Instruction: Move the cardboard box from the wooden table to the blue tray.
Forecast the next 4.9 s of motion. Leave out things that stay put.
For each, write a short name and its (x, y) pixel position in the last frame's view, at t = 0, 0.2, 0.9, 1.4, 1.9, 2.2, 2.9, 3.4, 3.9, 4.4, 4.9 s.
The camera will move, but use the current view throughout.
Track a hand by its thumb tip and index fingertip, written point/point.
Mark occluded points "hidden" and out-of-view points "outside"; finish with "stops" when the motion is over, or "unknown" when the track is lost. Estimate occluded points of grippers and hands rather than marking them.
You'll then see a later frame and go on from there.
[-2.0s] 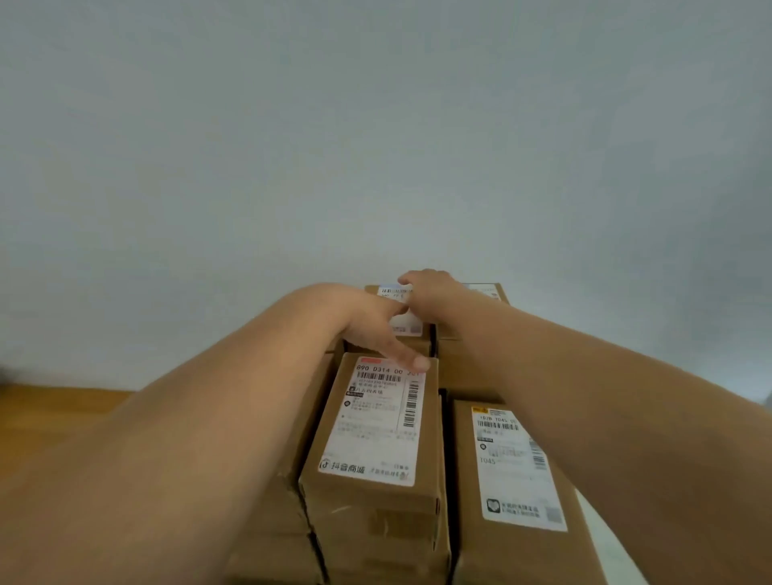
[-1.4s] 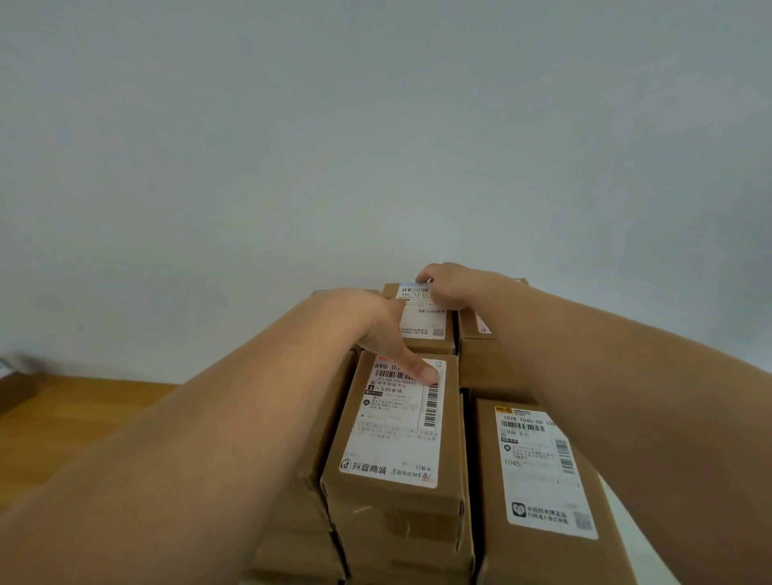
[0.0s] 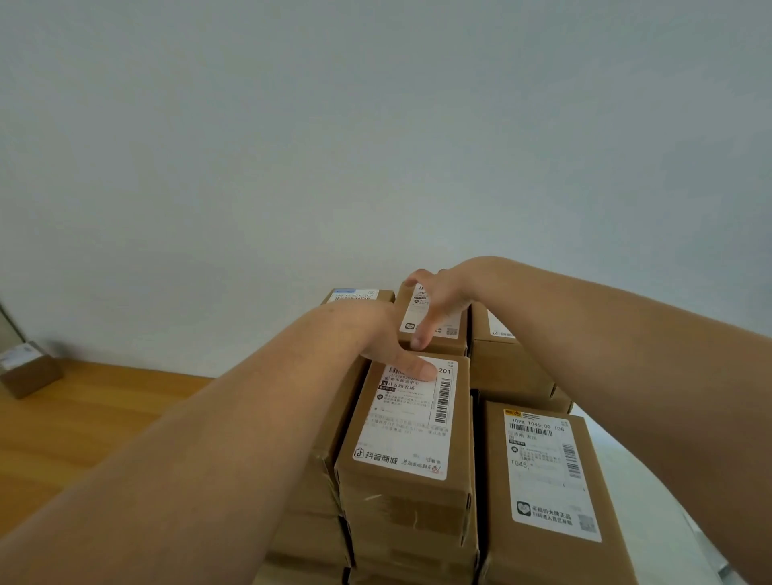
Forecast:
cardboard box with red-marked white label: (28, 369) (28, 369) (28, 369) (28, 369) (28, 369) (28, 369) (28, 369) (28, 369) (30, 366) (42, 377) (95, 356)
left hand: (440, 372)/(405, 313) (439, 373)/(403, 305) (436, 372)/(391, 339) (442, 364)/(387, 334) (326, 305)/(337, 279) (106, 355)/(130, 328) outside outside outside outside (4, 355)/(52, 354)
right hand: (409, 350)/(404, 285) (408, 343)/(404, 279) (407, 348)/(403, 290) (396, 328)/(399, 277) (350, 286)/(335, 272) (114, 348)/(105, 330) outside outside outside/(35, 350) outside/(45, 359) (14, 377)/(62, 361)

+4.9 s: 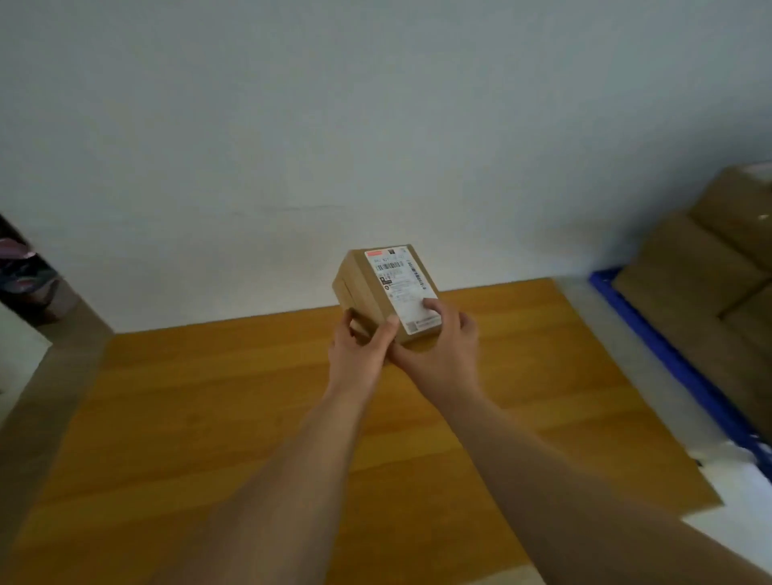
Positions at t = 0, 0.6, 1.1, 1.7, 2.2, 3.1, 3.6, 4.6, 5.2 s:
cardboard box with red-marked white label: (387, 291) outside outside outside outside outside stops
left hand: (401, 306)/(359, 299) outside outside outside outside outside outside outside outside
right hand: (381, 341)/(425, 298) outside outside outside outside outside outside outside outside

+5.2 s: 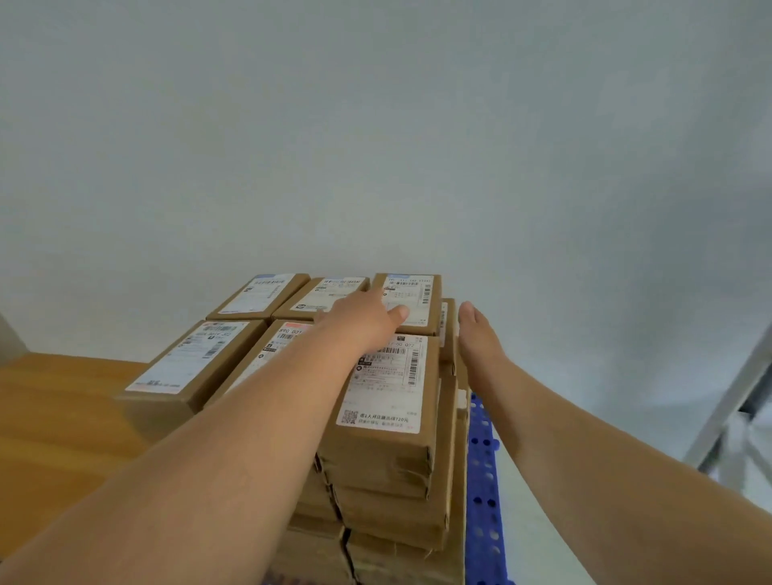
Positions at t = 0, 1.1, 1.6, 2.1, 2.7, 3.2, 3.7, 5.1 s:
left hand: (406, 306)/(380, 283) (363, 291)/(341, 284) (359, 306)/(341, 286) (319, 362)/(304, 338) (325, 377)/(308, 345) (336, 403)/(325, 363) (355, 566)/(340, 566) (372, 581)/outside
right hand: (467, 306)/(448, 315) (451, 321)/(433, 341) (454, 319)/(428, 346) (446, 363)/(418, 366) (465, 379)/(448, 371) (454, 402)/(432, 425) (482, 483)/(478, 490) (481, 526)/(479, 553)

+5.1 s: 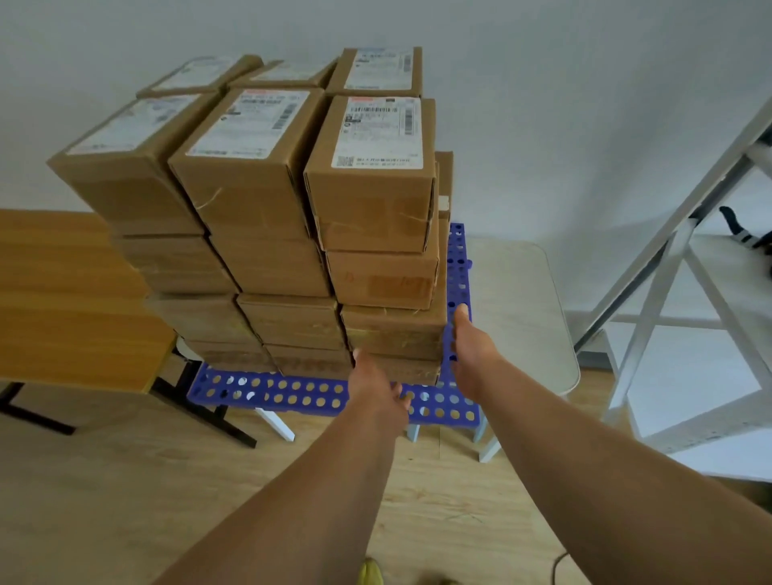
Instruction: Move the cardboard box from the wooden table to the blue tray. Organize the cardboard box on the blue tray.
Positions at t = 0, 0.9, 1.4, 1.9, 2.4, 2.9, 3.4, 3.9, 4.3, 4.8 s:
left hand: (365, 344)/(380, 359) (317, 342)/(344, 354) (297, 325)/(307, 335) (292, 322)/(307, 329) (319, 318)/(328, 328) (192, 333)/(197, 344) (197, 321)/(194, 322) (167, 326)/(179, 331) (157, 265)/(179, 254) (168, 266)/(195, 246)
right hand: (458, 303)/(453, 331) (397, 379)/(386, 381) (316, 342)/(306, 343) (315, 316)/(320, 320) (327, 332)/(319, 331) (216, 348)/(210, 358) (207, 315)/(207, 323) (182, 314)/(182, 327) (101, 322)/(153, 303) (135, 305)/(167, 303)

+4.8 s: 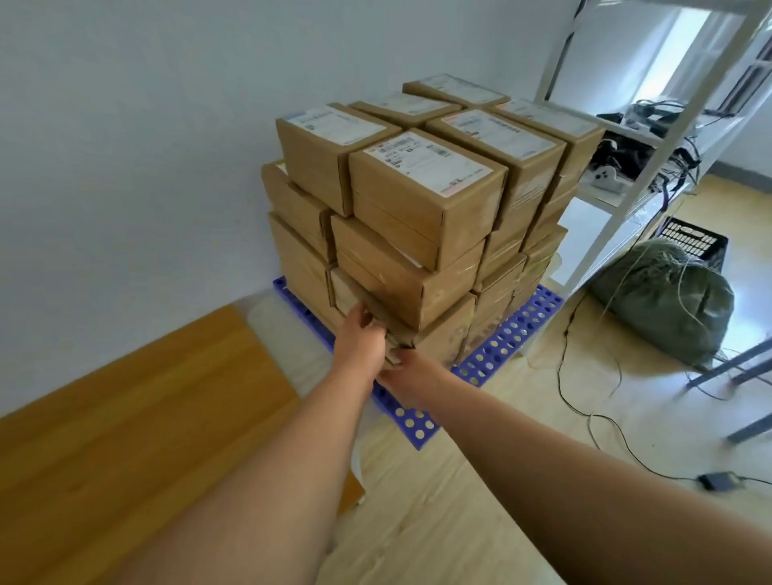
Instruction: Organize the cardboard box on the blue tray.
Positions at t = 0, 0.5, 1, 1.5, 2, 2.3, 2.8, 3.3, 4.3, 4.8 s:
cardboard box with red-marked white label: (557, 135) (557, 135) (557, 135) (557, 135) (557, 135) (557, 135) (557, 135) (557, 135) (561, 131) (538, 138)
brown cardboard box with white shipping label: (426, 193) (426, 193) (426, 193) (426, 193) (426, 193) (426, 193) (426, 193) (426, 193) (443, 184) (427, 189)
left hand: (381, 320)/(369, 297) (356, 317)/(348, 296) (317, 274)/(298, 262) (307, 258)/(299, 239) (296, 230)/(283, 216) (298, 188)/(297, 163) (309, 194)/(303, 166) (355, 194)/(336, 184) (484, 170)/(417, 171) (467, 173)/(406, 197)
right hand: (378, 376)/(380, 363) (364, 362)/(356, 345) (343, 342)/(316, 310) (321, 311)/(306, 277) (310, 295)/(291, 257) (317, 257)/(292, 207) (326, 258)/(298, 209) (439, 303)/(399, 263) (607, 129)/(627, 114) (591, 127)/(578, 133)

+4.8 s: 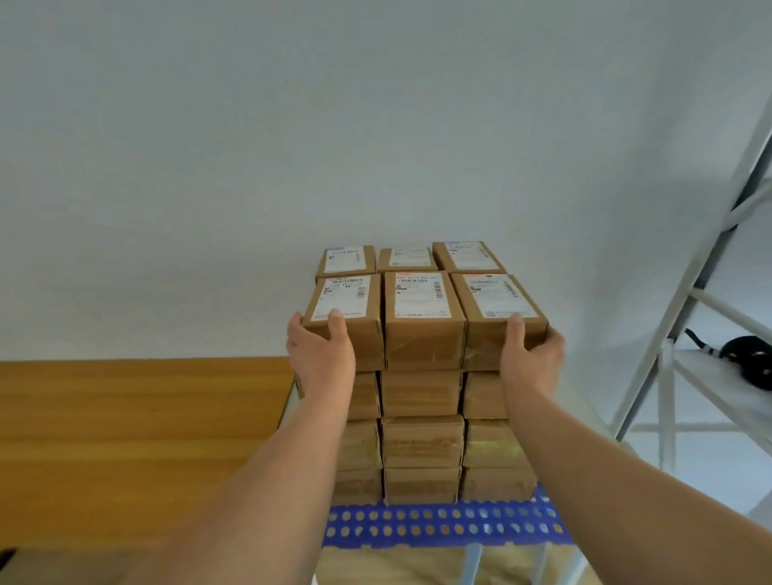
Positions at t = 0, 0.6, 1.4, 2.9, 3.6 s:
left hand: (333, 310)/(294, 311) (336, 311)/(289, 313) (373, 395)/(378, 391) (437, 440)/(441, 431) (472, 390)/(475, 369)
right hand: (520, 316)/(539, 322) (521, 317)/(541, 323) (484, 403)/(483, 379) (496, 458)/(476, 432) (541, 402)/(563, 370)

